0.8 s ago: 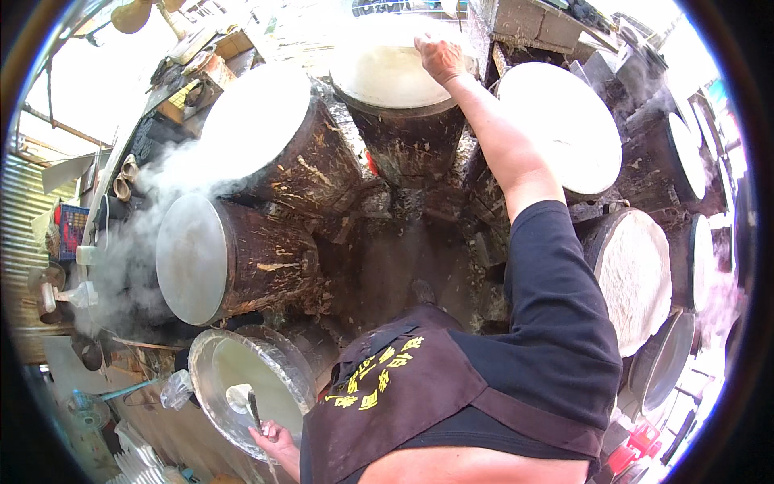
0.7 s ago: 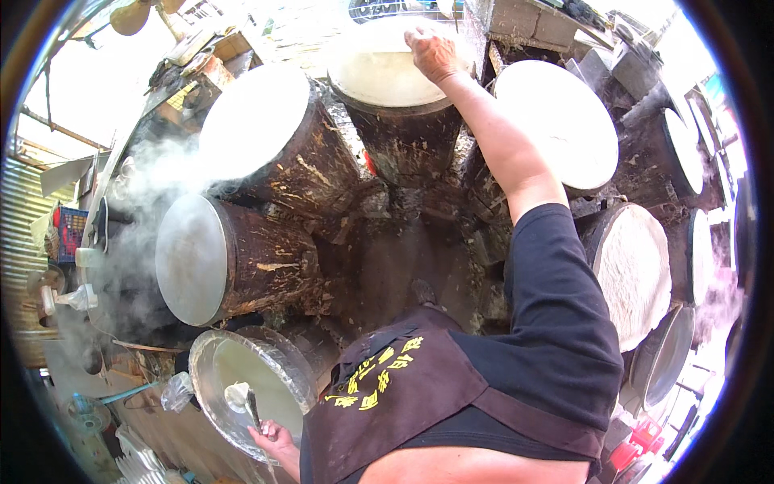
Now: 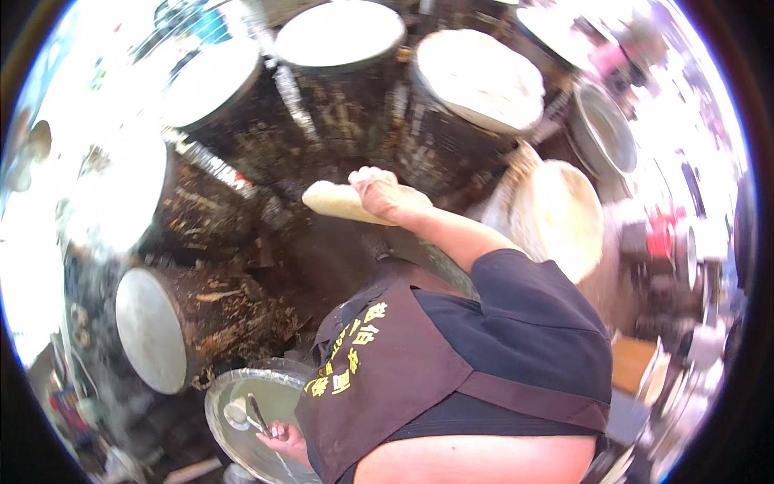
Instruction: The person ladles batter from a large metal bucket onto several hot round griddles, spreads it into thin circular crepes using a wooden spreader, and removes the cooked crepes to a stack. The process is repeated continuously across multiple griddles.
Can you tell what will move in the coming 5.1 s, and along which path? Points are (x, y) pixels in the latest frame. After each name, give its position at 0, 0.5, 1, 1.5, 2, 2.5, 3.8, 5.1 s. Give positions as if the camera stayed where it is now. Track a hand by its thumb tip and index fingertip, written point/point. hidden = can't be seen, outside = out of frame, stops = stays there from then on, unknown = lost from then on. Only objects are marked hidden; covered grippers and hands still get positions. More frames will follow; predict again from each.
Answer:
batter-coated metal ladle: (249, 417) hidden hidden hidden (285, 417) (279, 406) (296, 426) (320, 405)
thin round cooked crepe: (359, 202) (552, 186) (550, 229) (566, 212) (566, 212) (566, 212) hidden hidden
thin round cooked crepe: (480, 79) (480, 79) (480, 79) (480, 79) (495, 61) (578, 77) hidden hidden
long flat wooden spreader: (269, 375) (269, 375) (269, 375) (269, 375) (269, 375) (269, 375) (269, 375) (320, 336)
right hand: (361, 189)/(358, 186) (610, 209)/(607, 207) (583, 274)/(581, 273) (509, 149)/(511, 126) (486, 72)/(475, 67) (630, 77)/(635, 66) (323, 383)/(301, 376) (378, 333)/(358, 329)

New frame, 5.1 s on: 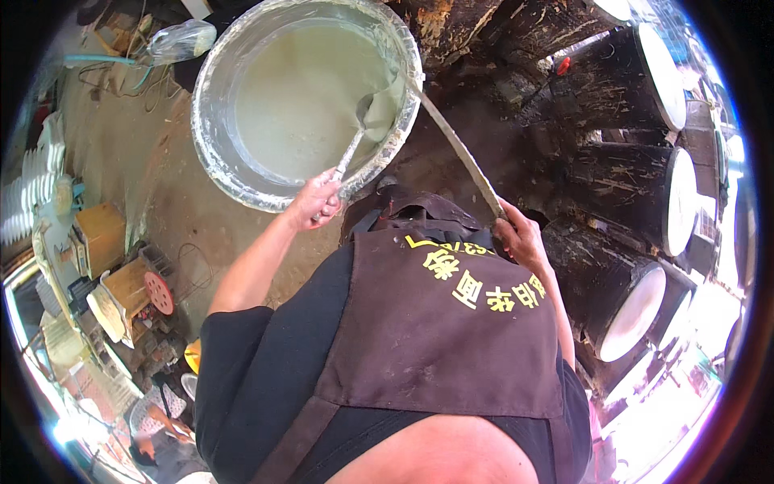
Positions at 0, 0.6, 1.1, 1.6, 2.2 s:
batter-coated metal ladle: (358, 139) (262, 90) (303, 111) outside outside
long flat wooden spreader: (457, 145) (458, 71) (388, 73) outside outside
left hand: (340, 183)/(343, 171) (294, 239)/(283, 189) (300, 183)/(299, 152) (378, 22)/(375, 4) outside
right hand: (498, 226)/(496, 201) (520, 198)/(509, 154) (472, 138)/(455, 100) (524, 92)/(524, 59) (556, 20)/outside

